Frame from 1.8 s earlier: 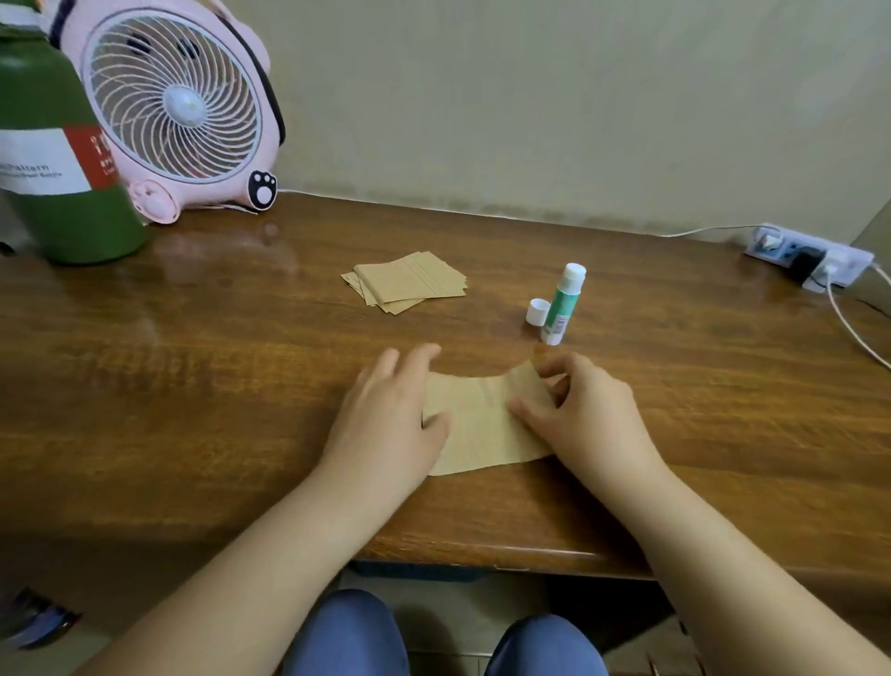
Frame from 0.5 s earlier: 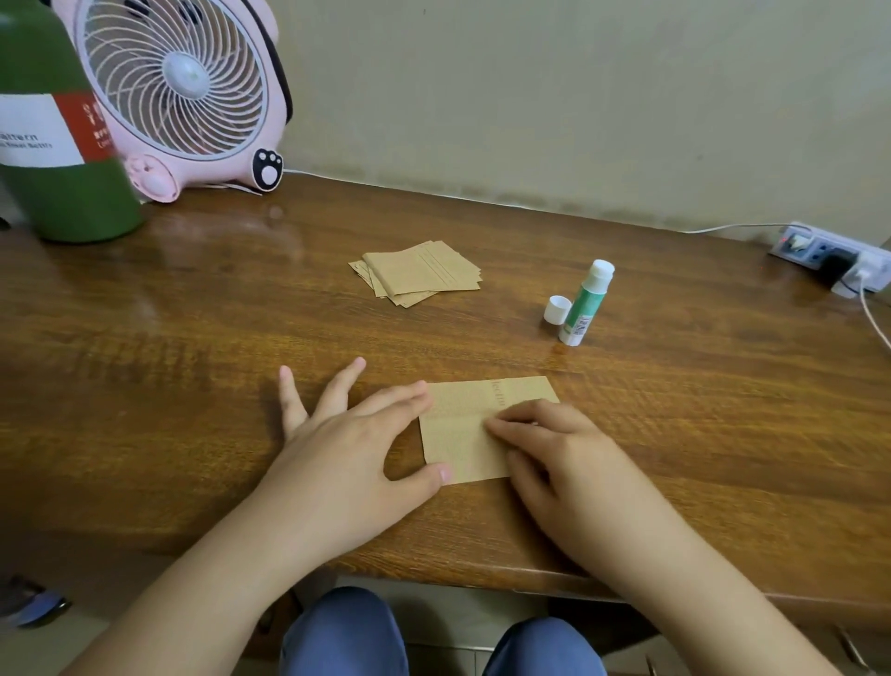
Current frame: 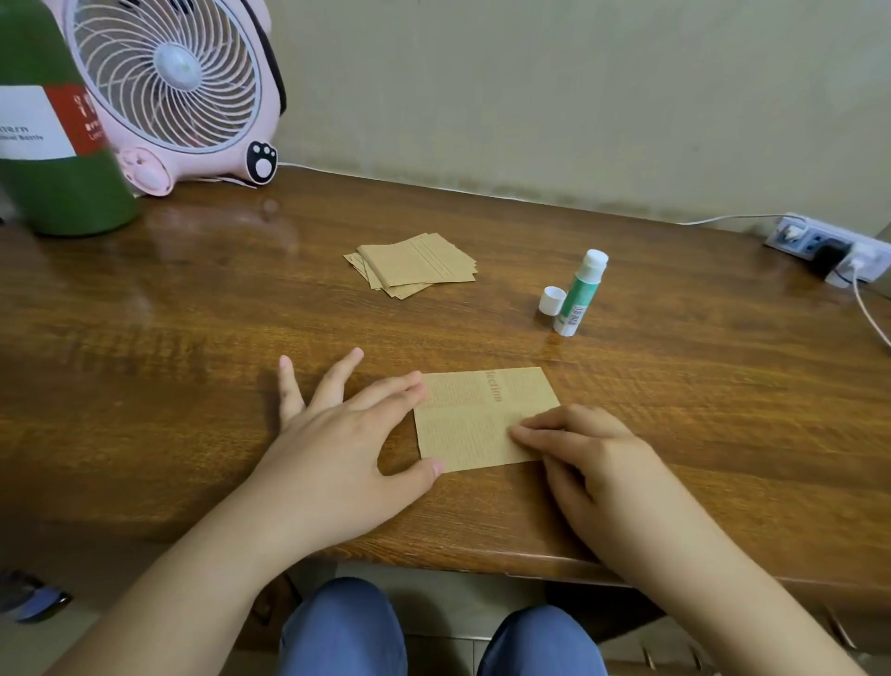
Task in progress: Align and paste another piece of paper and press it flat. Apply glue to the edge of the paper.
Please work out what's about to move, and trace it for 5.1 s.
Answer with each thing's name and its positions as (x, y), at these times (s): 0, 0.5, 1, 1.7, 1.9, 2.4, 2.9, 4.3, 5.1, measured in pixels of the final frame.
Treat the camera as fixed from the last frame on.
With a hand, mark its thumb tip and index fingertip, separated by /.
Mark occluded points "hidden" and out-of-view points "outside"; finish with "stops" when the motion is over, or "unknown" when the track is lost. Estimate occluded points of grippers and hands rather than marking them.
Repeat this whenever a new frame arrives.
rectangular brown printed paper: (487, 418) (489, 420) (489, 417) (488, 417) (486, 416) (483, 417) (360, 363) (280, 281) (287, 283)
brown paper with printed lines: (415, 261) (415, 261) (415, 261) (415, 261) (415, 261) (415, 261) (415, 261) (485, 349) (506, 366)
left hand: (442, 465)/(436, 363) (439, 462)/(436, 364) (438, 461)/(435, 363) (440, 461)/(437, 365) (440, 458)/(434, 366) (439, 458)/(433, 366) (367, 385)/(303, 357) (349, 294)/(358, 282) (474, 361)/(494, 355)
right hand: (546, 459)/(511, 437) (604, 464)/(547, 438) (617, 478)/(557, 449) (489, 413)/(447, 370) (511, 393)/(472, 355) (534, 388)/(497, 351) (506, 404)/(469, 367) (442, 371)/(429, 371) (561, 289)/(582, 256)

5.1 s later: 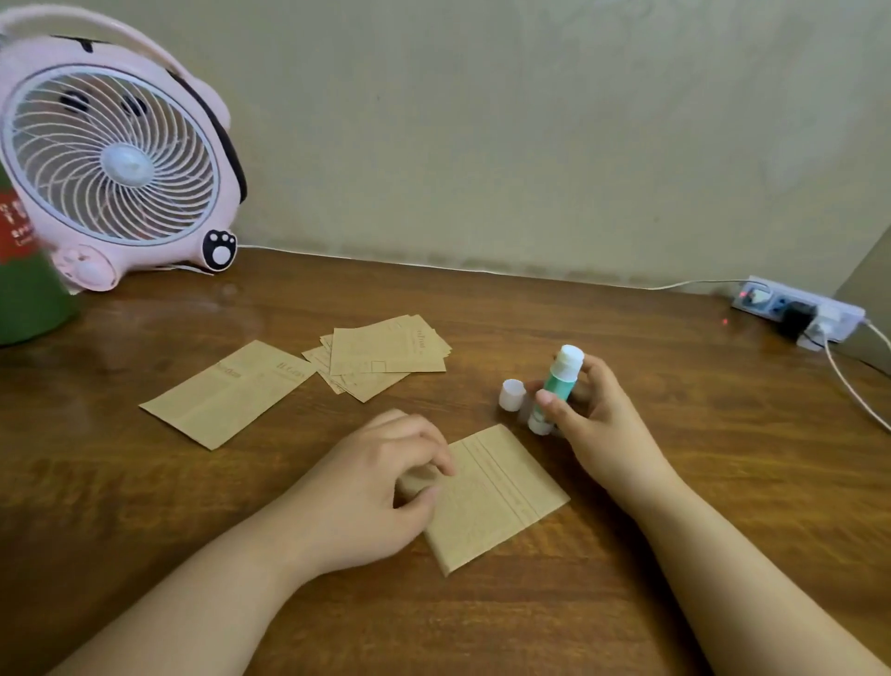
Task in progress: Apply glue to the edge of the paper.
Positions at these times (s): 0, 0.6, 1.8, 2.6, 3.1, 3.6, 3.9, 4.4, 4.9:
brown paper with printed lines: (476, 492) (470, 500) (463, 486) (440, 535) (440, 532) (440, 531) (442, 537) (438, 536) (449, 538)
green and white glue stick: (555, 390) (551, 493) (539, 434) (506, 420) (515, 442) (560, 510) (535, 418) (508, 432) (613, 442)
left hand: (441, 484)/(463, 476) (450, 504)/(465, 496) (474, 520)/(481, 439) (485, 521)/(481, 442) (493, 524)/(477, 447) (489, 525)/(474, 448) (488, 528)/(469, 455) (486, 523)/(461, 461) (471, 533)/(457, 453)
right hand: (533, 389)/(552, 352) (521, 498)/(497, 475) (510, 457)/(503, 457) (476, 451)/(480, 429) (486, 480)/(489, 461) (522, 559)/(523, 536) (498, 455)/(500, 419) (478, 466)/(481, 439) (569, 469)/(573, 452)

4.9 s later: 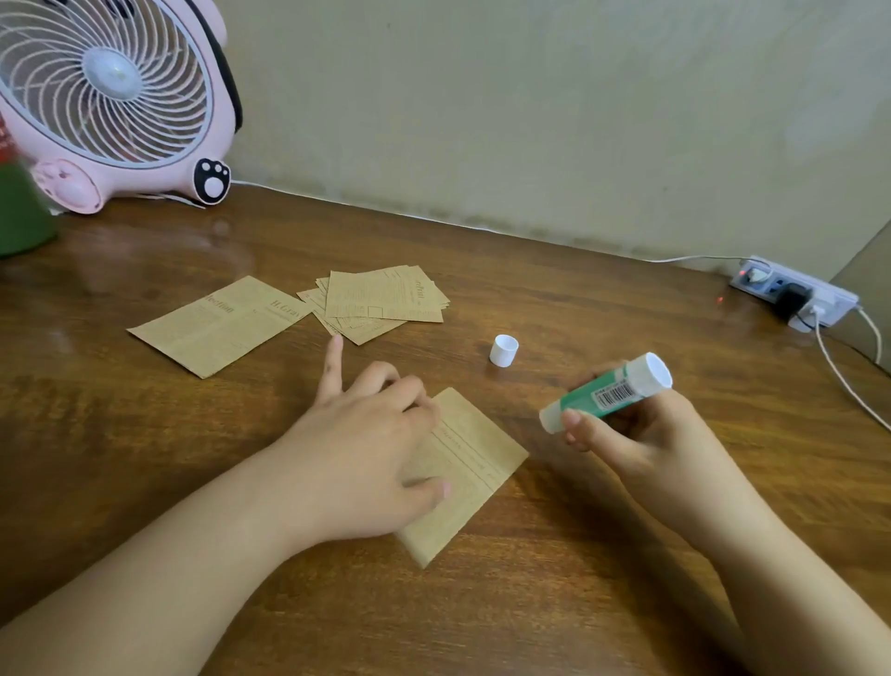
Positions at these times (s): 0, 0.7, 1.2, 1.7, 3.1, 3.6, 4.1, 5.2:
brown paper with printed lines: (440, 471) (432, 456) (433, 458) (433, 457) (451, 487) (454, 491) (453, 490) (489, 491)
green and white glue stick: (607, 393) (498, 362) (523, 362) (503, 397) (582, 416) (522, 405) (534, 427) (628, 433)
left hand: (461, 468)/(451, 397) (489, 466)/(483, 407) (486, 468)/(489, 402) (485, 467)/(479, 407) (507, 434)/(468, 425) (496, 503)/(501, 428) (497, 504)/(499, 431) (510, 472)/(464, 455)
right hand: (562, 414)/(567, 399) (468, 384)/(477, 355) (486, 388)/(497, 355) (473, 429)/(481, 411) (539, 436)/(560, 424) (489, 437)/(501, 417) (500, 466)/(506, 441) (581, 458)/(588, 427)

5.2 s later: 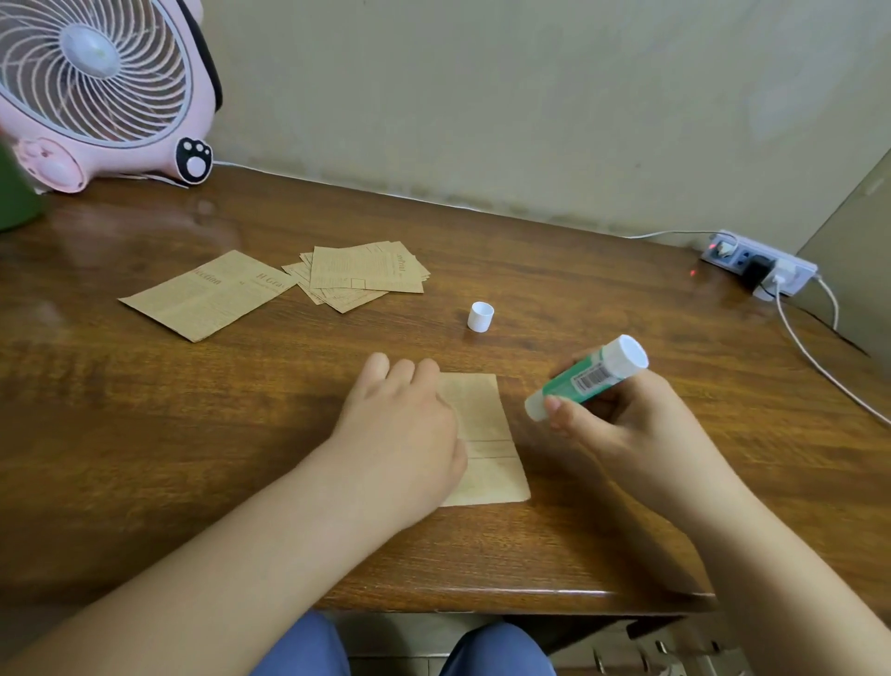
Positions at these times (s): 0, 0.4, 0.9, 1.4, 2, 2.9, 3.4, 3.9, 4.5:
brown paper with printed lines: (464, 438) (466, 437) (466, 437) (466, 439) (461, 438) (441, 442) (441, 443) (447, 449) (445, 450)
green and white glue stick: (586, 378) (507, 338) (534, 328) (517, 374) (550, 445) (506, 362) (506, 392) (492, 365) (536, 416)
left hand: (482, 417)/(442, 408) (497, 424)/(475, 363) (497, 428)/(469, 375) (499, 430)/(476, 383) (495, 451)/(478, 383) (466, 460)/(480, 402) (463, 432)/(479, 407) (487, 437)/(475, 404) (479, 433)/(477, 405)
right hand: (544, 401)/(552, 375) (479, 362)/(488, 342) (503, 355)/(512, 339) (491, 407)/(498, 391) (519, 487)/(518, 467) (474, 389)/(486, 371) (478, 425)/(484, 407) (466, 394)/(476, 380) (502, 458)/(504, 436)

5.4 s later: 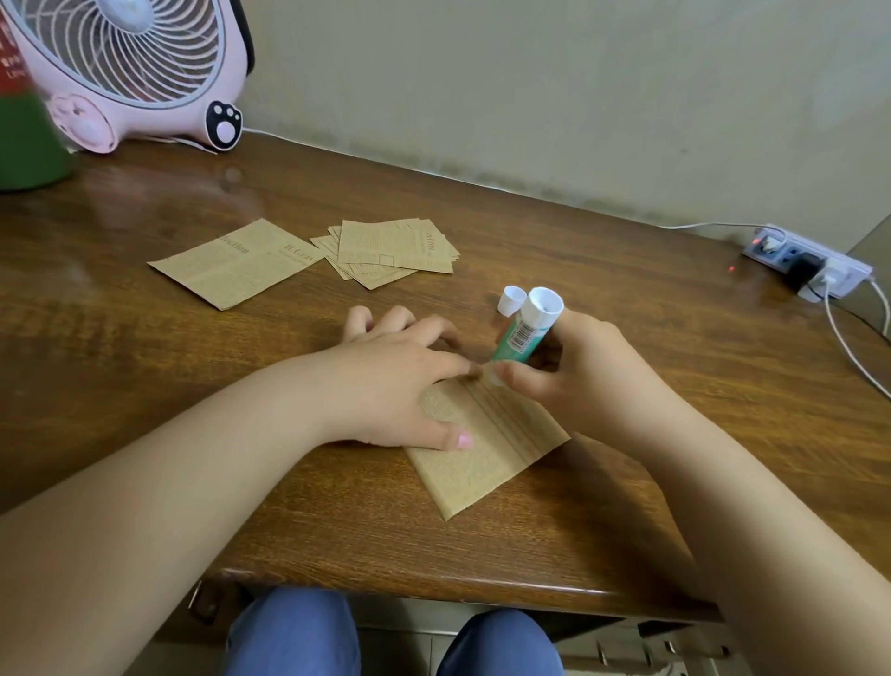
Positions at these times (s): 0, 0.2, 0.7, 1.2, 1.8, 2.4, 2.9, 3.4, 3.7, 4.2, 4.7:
brown paper with printed lines: (473, 436) (472, 439) (473, 435) (472, 437) (476, 427) (475, 434) (477, 458) (477, 417) (476, 415) (478, 437) (485, 435)
green and white glue stick: (523, 334) (522, 338) (545, 395) (485, 351) (548, 410) (571, 344) (493, 378) (554, 309) (533, 349) (485, 359) (531, 374)
left hand: (481, 432)/(493, 357) (479, 433)/(491, 362) (481, 436)/(491, 364) (477, 436)/(483, 363) (461, 419)/(495, 345) (427, 421)/(468, 380) (427, 421)/(466, 382) (434, 415)/(476, 344) (435, 420)/(464, 345) (432, 419)/(453, 355) (436, 418)/(470, 371)
right hand: (490, 367)/(502, 350) (487, 373)/(497, 355) (514, 433)/(514, 410) (459, 382)/(464, 367) (514, 453)/(518, 430) (523, 385)/(530, 365) (462, 414)/(470, 397) (510, 340)/(513, 316) (494, 382)/(498, 363) (457, 393)/(462, 373) (495, 409)/(497, 390)

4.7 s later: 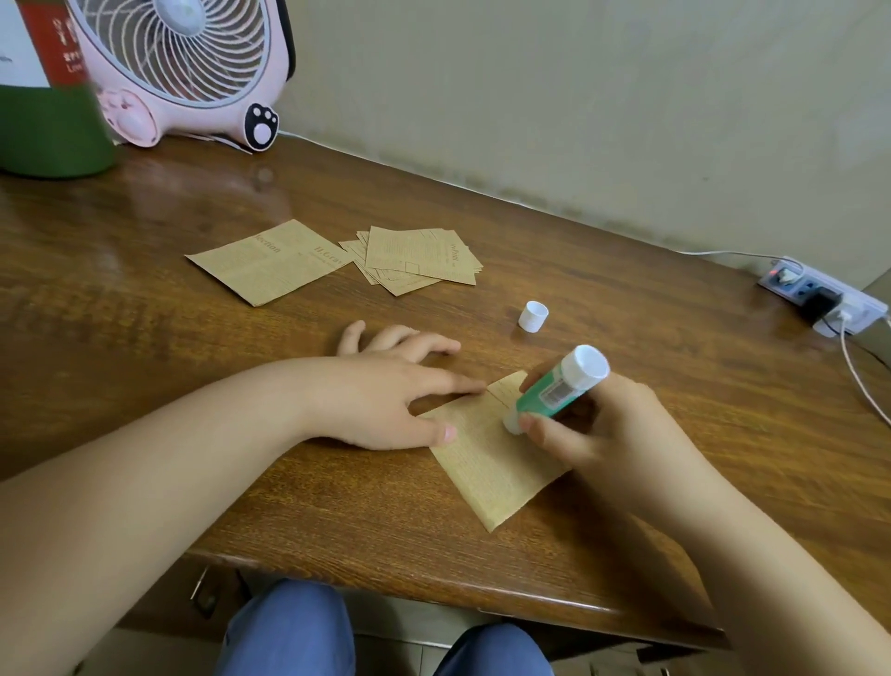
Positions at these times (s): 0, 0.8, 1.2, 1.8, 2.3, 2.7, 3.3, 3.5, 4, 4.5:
brown paper with printed lines: (504, 446) (506, 451) (505, 446) (509, 445) (507, 443) (508, 443) (508, 444) (510, 444) (508, 445) (496, 418)
green and white glue stick: (555, 389) (513, 371) (528, 388) (555, 372) (536, 427) (554, 391) (555, 468) (573, 409) (549, 467) (622, 328)
left hand: (457, 426)/(492, 382) (424, 428)/(481, 388) (429, 425)/(486, 376) (440, 424)/(486, 380) (432, 432)/(484, 382) (431, 431)/(481, 380) (432, 432)/(484, 382) (432, 430)/(482, 381) (431, 430)/(483, 382) (412, 380)/(469, 342)
right hand: (519, 421)/(521, 403) (483, 403)/(487, 386) (494, 425)/(495, 402) (509, 418)/(513, 392) (504, 465)/(505, 450) (507, 443)/(505, 409) (522, 519)/(519, 497) (525, 466)/(521, 433) (511, 509)/(508, 485) (575, 337)/(586, 314)

